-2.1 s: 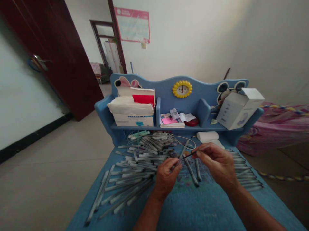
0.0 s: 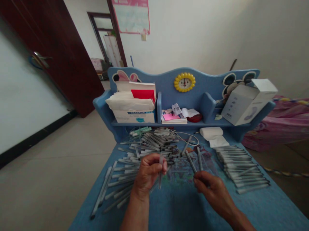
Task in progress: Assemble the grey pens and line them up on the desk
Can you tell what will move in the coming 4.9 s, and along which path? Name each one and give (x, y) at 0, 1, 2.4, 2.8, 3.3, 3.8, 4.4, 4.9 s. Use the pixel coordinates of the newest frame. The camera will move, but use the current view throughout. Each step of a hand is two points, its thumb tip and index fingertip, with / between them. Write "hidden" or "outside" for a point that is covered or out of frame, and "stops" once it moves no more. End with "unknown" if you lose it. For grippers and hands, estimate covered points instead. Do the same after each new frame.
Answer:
grey translucent pen barrel: (161, 171) (155, 166) (157, 166) (158, 166) (161, 167) (171, 175) (176, 174) (187, 173)
left hand: (162, 167)/(165, 162) (157, 159)/(158, 148) (160, 158)/(160, 150) (161, 158)/(162, 151) (166, 159)/(167, 155) (178, 169)/(181, 166) (182, 172)/(184, 171) (185, 180)/(188, 181)
right hand: (195, 181)/(193, 184) (174, 145)/(171, 145) (184, 143)/(182, 142) (187, 143)/(185, 142) (182, 143)/(181, 146) (188, 155)/(184, 155) (187, 161)/(183, 163) (193, 173)/(192, 178)

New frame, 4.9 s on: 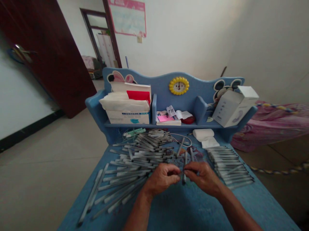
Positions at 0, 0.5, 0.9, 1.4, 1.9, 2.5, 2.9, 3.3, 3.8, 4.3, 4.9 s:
grey translucent pen barrel: (181, 173) (184, 177) (183, 178) (184, 178) (185, 178) (188, 174) (186, 174) (189, 176) (190, 172) (174, 165) (152, 154)
left hand: (178, 180)/(182, 181) (181, 184)/(184, 182) (182, 184)/(184, 182) (183, 185)/(186, 183) (184, 186)/(187, 183) (186, 179)/(187, 181) (183, 178)/(183, 178) (185, 179)/(184, 181) (188, 179)/(187, 180) (177, 163)/(174, 162) (154, 152)/(150, 156)
right hand: (186, 173)/(185, 178) (188, 176)/(188, 178) (187, 176)/(189, 181) (188, 174)/(194, 184) (190, 175)/(194, 186) (190, 169)/(196, 184) (195, 166)/(199, 180) (196, 166)/(200, 180) (198, 168)/(195, 174) (187, 176)/(188, 183) (183, 152)/(182, 154)

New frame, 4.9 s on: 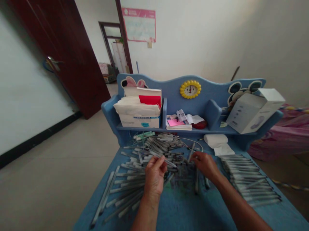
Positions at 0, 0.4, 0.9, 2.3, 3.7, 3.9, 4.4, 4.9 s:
grey translucent pen barrel: (163, 159) (164, 159) (173, 163) (185, 174) (193, 179) (201, 193) hidden hidden
left hand: (165, 157)/(161, 160) (167, 158)/(164, 160) (175, 162)/(172, 160) (185, 170)/(183, 170) (193, 171)/(188, 179) (202, 182)/(195, 190) (204, 182)/(201, 191) (201, 184)/(199, 191)
right hand: (195, 158)/(193, 160) (199, 148)/(198, 149) (195, 175)/(194, 177) (197, 185)/(198, 186) (197, 210)/(193, 194) (202, 212)/(192, 207) (260, 190)/(254, 187) (254, 186)/(242, 176)

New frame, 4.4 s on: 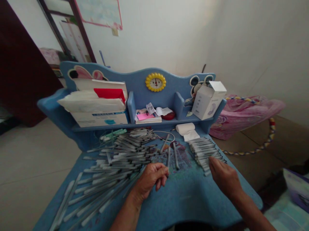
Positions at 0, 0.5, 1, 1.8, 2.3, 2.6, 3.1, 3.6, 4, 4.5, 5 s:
grey translucent pen barrel: hidden hidden hidden hidden hidden (156, 144) (146, 163) (144, 166) (147, 167) (152, 171) (158, 173)
left hand: (169, 169)/(167, 177) (167, 171)/(166, 178) (166, 172)/(165, 179) (154, 162)/(155, 168) (150, 161)/(151, 167) (149, 160)/(150, 166) (144, 156)/(148, 157) (143, 155)/(147, 162) (145, 157)/(150, 155) (155, 163)/(158, 163) (164, 169)/(167, 167)
right hand: (211, 163)/(208, 162) (210, 161)/(203, 156) (208, 162)/(205, 162) (162, 148)/(161, 149) (151, 139)/(151, 140) (161, 146)/(161, 148) (157, 171)/(157, 176) (157, 144)/(157, 146) (154, 145)/(153, 146) (165, 154)/(165, 157) (162, 158)/(162, 157)

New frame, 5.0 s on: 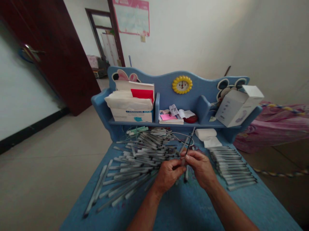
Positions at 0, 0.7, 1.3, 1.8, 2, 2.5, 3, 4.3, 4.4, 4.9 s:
grey translucent pen barrel: (181, 172) (181, 169) (179, 168) (178, 165) (176, 164) (175, 159) (176, 163) (186, 174) (185, 174) (189, 176)
thin black ink refill: (190, 142) (192, 157) (189, 155) hidden hidden hidden hidden hidden hidden hidden
left hand: (187, 169)/(189, 168) (190, 168)/(193, 171) (187, 169)/(188, 173) (182, 165)/(184, 164) (180, 163)/(181, 161) (178, 162)/(179, 162) (181, 165)/(180, 170) (189, 180)/(187, 185) (189, 181)/(187, 186) (191, 186)/(190, 190)
right hand: (186, 158)/(185, 156) (188, 166)/(187, 162) (193, 164)/(191, 157) (189, 156)/(188, 157) (186, 147)/(183, 146) (181, 142)/(181, 143) (186, 155)/(187, 153) (192, 170)/(192, 171) (193, 171)/(193, 174) (192, 172)/(205, 180)

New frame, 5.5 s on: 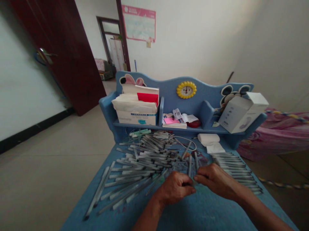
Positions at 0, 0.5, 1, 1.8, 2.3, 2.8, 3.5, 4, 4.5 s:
grey translucent pen barrel: (192, 180) (193, 180) (193, 180) (193, 181) (191, 178) (188, 173) (168, 160) (159, 155) (174, 160)
left hand: (194, 193)/(192, 196) (193, 191)/(191, 194) (194, 192)/(191, 195) (194, 185)/(189, 189) (194, 182)/(191, 184) (188, 180)/(188, 184) (169, 158)/(170, 160) (162, 154)/(162, 155) (174, 158)/(173, 158)
right hand: (195, 178)/(206, 186) (196, 178)/(203, 185) (197, 177)/(205, 187) (197, 176)/(205, 186) (194, 168)/(201, 179) (190, 163)/(199, 173) (176, 143)/(176, 144) (180, 158)/(178, 158) (188, 175)/(186, 176)

